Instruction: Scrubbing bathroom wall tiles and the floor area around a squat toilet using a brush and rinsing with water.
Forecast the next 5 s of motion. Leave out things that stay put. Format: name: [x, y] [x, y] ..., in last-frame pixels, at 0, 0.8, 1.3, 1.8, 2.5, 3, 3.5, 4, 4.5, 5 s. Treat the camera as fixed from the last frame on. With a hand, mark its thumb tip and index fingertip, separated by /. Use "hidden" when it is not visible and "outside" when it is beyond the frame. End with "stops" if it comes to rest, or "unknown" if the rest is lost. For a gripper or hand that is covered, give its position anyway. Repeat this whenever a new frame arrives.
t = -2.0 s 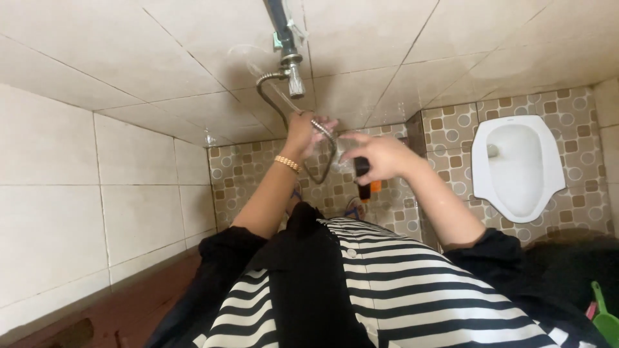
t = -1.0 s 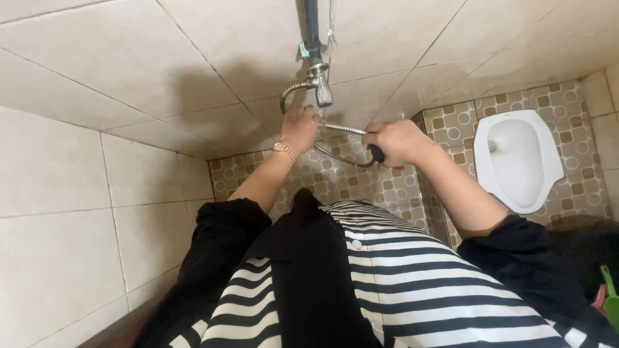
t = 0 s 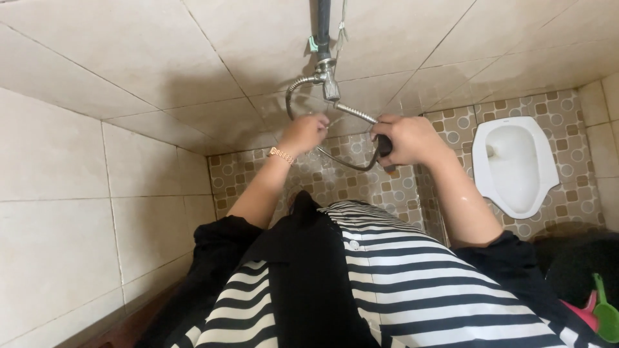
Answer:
dark scrub brush with orange bristles: [384, 146] [372, 144] [373, 132] [391, 70] [372, 50] [349, 50] [381, 55] [386, 56] [417, 23] [374, 38]
flexible metal hose: [346, 165] [341, 165] [332, 166] [292, 179] [260, 185] [255, 182] [261, 174] [266, 180] [279, 181] [287, 181]
left hand: [327, 136]/[331, 127] [347, 146]/[354, 124] [334, 130]/[337, 128] [272, 142]/[285, 142] [255, 111]/[268, 109] [262, 89]/[273, 84] [268, 91]/[277, 89] [275, 87]/[283, 86] [280, 87]/[290, 98] [285, 90]/[297, 93]
right hand: [381, 164]/[374, 139] [365, 149]/[360, 120] [381, 137]/[384, 108] [395, 82]/[426, 78] [368, 56]/[397, 35] [330, 43]/[357, 33] [365, 45]/[391, 38] [384, 53]/[410, 48] [417, 43]/[462, 48] [374, 80]/[408, 31]

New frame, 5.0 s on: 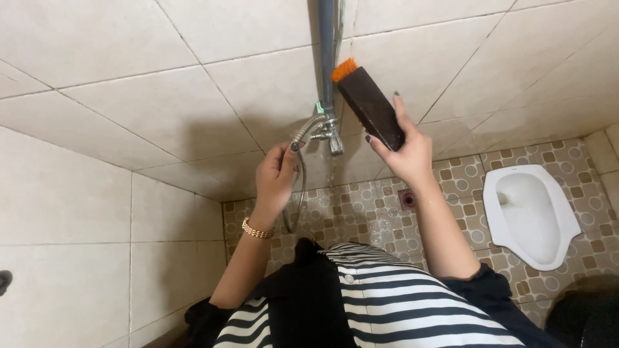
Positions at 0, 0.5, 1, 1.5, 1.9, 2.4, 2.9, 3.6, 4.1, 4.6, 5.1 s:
dark scrub brush with orange bristles: [368, 104] [357, 77] [351, 106] [354, 95] [349, 117] [350, 120] [351, 113] [352, 94] [358, 35] [362, 43] [382, 35]
flexible metal hose: [292, 228] [291, 233] [282, 225] [278, 221] [276, 219] [265, 228] [275, 223] [268, 230] [271, 224] [246, 262] [259, 258]
left hand: [292, 148]/[302, 150] [279, 140]/[291, 138] [270, 132]/[281, 129] [272, 131]/[282, 127] [272, 138]/[281, 135] [254, 94]/[264, 81] [259, 91]/[269, 84] [245, 133]/[248, 130] [256, 151]/[259, 145] [209, 6]/[221, 33] outside/[166, 63]
right hand: [371, 138]/[397, 98] [353, 117]/[362, 92] [351, 139]/[357, 121] [351, 131]/[357, 113] [351, 146]/[356, 130] [352, 149]/[358, 133] [353, 142]/[359, 125] [350, 128]/[357, 108] [350, 83]/[359, 53] [351, 82]/[364, 50] [354, 29]/[372, 1]

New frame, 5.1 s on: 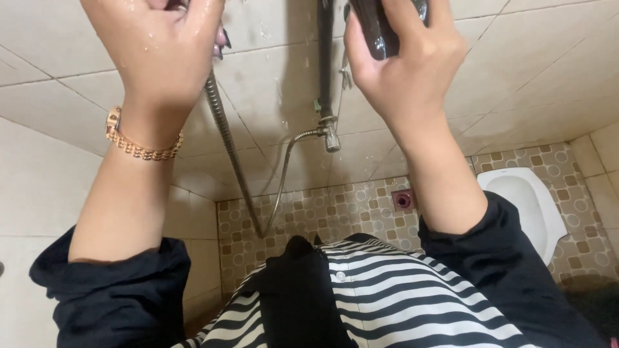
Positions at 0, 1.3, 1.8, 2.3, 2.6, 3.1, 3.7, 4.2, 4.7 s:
dark scrub brush with orange bristles: [382, 21] [354, 48] [358, 88] [348, 121] [349, 130] [357, 130] [379, 173] [402, 202] [366, 128]
flexible metal hose: [261, 234] [266, 222] [268, 222] [269, 219] [268, 222] [274, 220] [304, 132] [306, 210] [310, 200]
left hand: outside/[177, 39] [257, 152]/[253, 150] [263, 153]/[258, 150] [269, 163]/[266, 160] [274, 167]/[270, 167] [274, 161]/[272, 155] [307, 156]/[314, 143] [328, 139]/[324, 133] [335, 138]/[326, 143]
right hand: [356, 16]/outside [356, 90]/[368, 71] [355, 117]/[365, 99] [349, 143]/[358, 130] [348, 149]/[359, 137] [364, 140]/[370, 128] [383, 185]/[390, 172] [403, 215]/[414, 203] [366, 143]/[376, 131]

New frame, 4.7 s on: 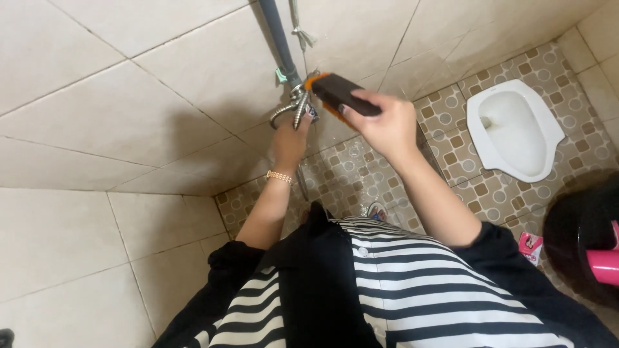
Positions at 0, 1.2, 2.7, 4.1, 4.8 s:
dark scrub brush with orange bristles: [339, 95] [327, 52] [402, 147] [430, 163] [469, 184]
flexible metal hose: [302, 184] [303, 183] [319, 186] [294, 204] [282, 141]
left hand: [310, 112]/[302, 119] [312, 111]/[309, 118] [319, 116]/[314, 116] [306, 67]/[315, 68] [371, 138]/[365, 131]
right hand: [343, 112]/[351, 95] [327, 74]/[336, 79] [405, 151]/[411, 140] [440, 168]/[436, 157] [476, 190]/[480, 180]

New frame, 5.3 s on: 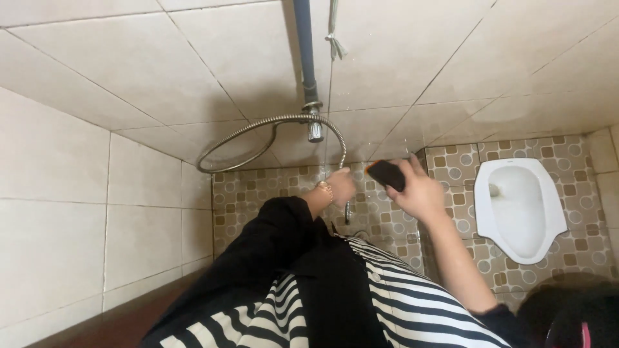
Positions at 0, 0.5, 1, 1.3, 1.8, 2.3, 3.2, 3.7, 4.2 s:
dark scrub brush with orange bristles: [386, 175] [341, 147] [339, 121] [354, 139] [417, 270] [431, 323] outside outside outside
flexible metal hose: [247, 130] [261, 136] [285, 90] [310, 88] [326, 80] [351, 83] [475, 136] [475, 136] hidden
left hand: [351, 194]/[339, 193] [333, 194]/[336, 189] [279, 102]/[282, 92] [298, 91]/[305, 87] [310, 104]/[317, 88] [331, 102]/[336, 85] [487, 343]/[488, 327] [486, 343]/[486, 332] outside
right hand: [388, 190]/[392, 163] [337, 155]/[333, 132] [337, 122]/[342, 102] [347, 140]/[355, 120] [424, 275]/[431, 278] [441, 338]/[428, 333] outside outside outside

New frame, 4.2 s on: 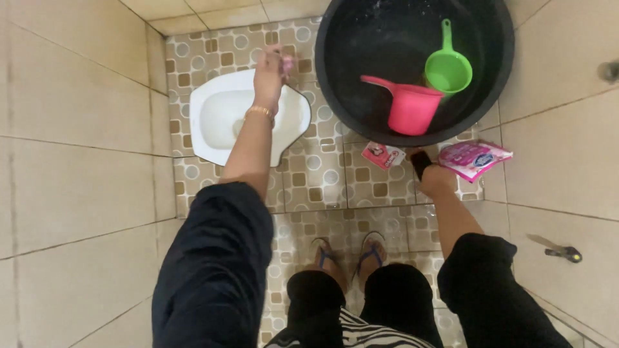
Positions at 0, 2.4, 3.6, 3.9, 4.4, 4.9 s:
dark scrub brush with orange bristles: [421, 164] [406, 164] [406, 164] [406, 164] [406, 164] hidden
pink plastic water dipper: [413, 108] [413, 108] [418, 98] [387, 114] [355, 115] [312, 111]
left hand: [296, 62]/[300, 70] [359, 112]/[355, 112] [358, 116]/[354, 117] [358, 116]/[355, 111] [307, 119]/[310, 116] [297, 115]/[294, 112]

